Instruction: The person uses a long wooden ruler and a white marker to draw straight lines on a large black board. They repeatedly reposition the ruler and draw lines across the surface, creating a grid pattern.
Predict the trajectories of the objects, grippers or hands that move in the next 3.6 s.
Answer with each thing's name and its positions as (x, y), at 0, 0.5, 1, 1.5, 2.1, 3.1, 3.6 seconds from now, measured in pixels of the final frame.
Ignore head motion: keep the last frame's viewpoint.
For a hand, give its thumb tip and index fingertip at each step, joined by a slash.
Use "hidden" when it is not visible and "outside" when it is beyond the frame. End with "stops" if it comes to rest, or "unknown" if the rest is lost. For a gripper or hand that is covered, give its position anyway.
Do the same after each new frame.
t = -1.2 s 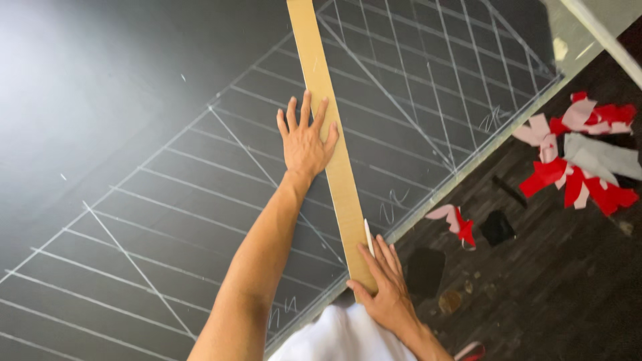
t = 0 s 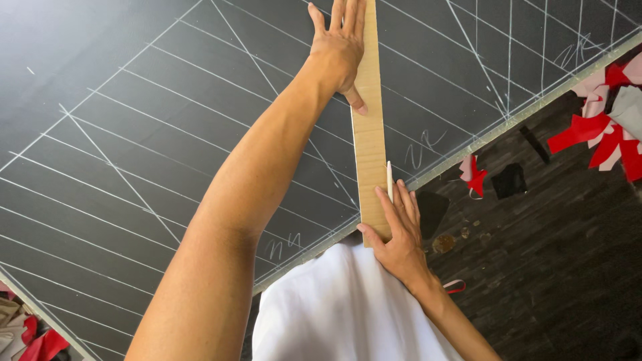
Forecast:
long wooden ruler: (367, 100) (365, 84) (361, 73) (366, 69) (374, 81) (390, 72) (433, 28)
white marker: (389, 182) (395, 121) outside (386, 41) (365, 191) (488, 109) (366, 105)
left hand: (356, 120)/(352, 11) (356, 121)/(359, 3) (355, 132)/(360, 22) (354, 133)/(363, 28) (361, 131)/(364, 41) (375, 112)/(399, 37) (428, 93)/(430, 60)
right hand: (361, 227)/(380, 188) (399, 143)/(401, 116) outside (395, 59)/(395, 43) (371, 219)/(371, 193) (510, 149)/(519, 134) (363, 102)/(363, 99)

